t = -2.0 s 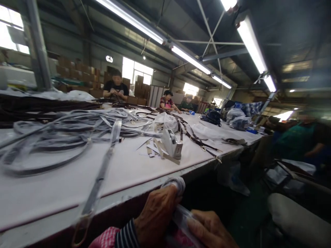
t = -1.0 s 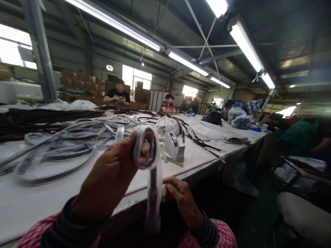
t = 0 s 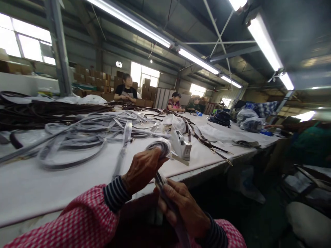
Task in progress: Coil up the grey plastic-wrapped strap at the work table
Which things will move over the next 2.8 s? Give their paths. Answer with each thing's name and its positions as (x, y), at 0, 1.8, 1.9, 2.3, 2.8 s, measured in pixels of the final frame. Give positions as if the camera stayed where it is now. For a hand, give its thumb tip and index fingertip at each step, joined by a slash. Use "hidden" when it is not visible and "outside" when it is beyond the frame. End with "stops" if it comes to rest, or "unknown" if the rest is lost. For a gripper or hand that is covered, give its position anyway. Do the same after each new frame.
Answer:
grey plastic-wrapped strap: (160, 152) (149, 182) (149, 184) (147, 162) (146, 169)
left hand: (166, 158)/(160, 162) (148, 155)/(146, 181) (150, 155)/(148, 175) (154, 166)/(152, 164) (145, 176)/(143, 177)
right hand: (164, 183)/(158, 196) (151, 187)/(153, 178) (152, 187)/(152, 181) (155, 164)/(152, 163) (154, 177)/(149, 167)

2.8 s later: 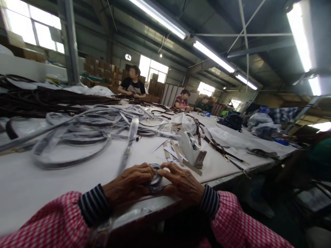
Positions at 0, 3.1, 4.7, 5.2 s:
grey plastic-wrapped strap: (155, 177) (141, 163) hidden (149, 168)
left hand: (155, 189)/(152, 189) (141, 157)/(140, 163) unknown
right hand: (164, 188)/(158, 174) (156, 172)/(160, 175) unknown

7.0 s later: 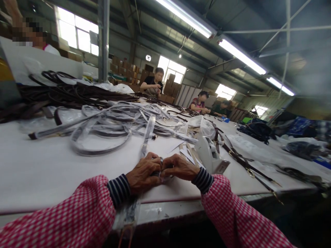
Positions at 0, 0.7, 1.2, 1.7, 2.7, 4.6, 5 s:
grey plastic-wrapped strap: (159, 167) (160, 166) (162, 166) (163, 168) (164, 171) (159, 159) (160, 161)
small paper strip: hidden hidden hidden (159, 176) (163, 178) (163, 163) (164, 162)
left hand: (164, 180)/(163, 180) (164, 180)/(164, 182) (162, 180)/(162, 182) (164, 178)/(160, 182) (166, 179)/(159, 178) (163, 163)/(160, 163) (162, 163)/(160, 166)
right hand: (161, 177)/(165, 177) (162, 175)/(160, 179) (164, 174)/(161, 177) (168, 188)/(160, 177) (202, 180)/(195, 166) (218, 175)/(218, 180) (169, 161)/(171, 168)

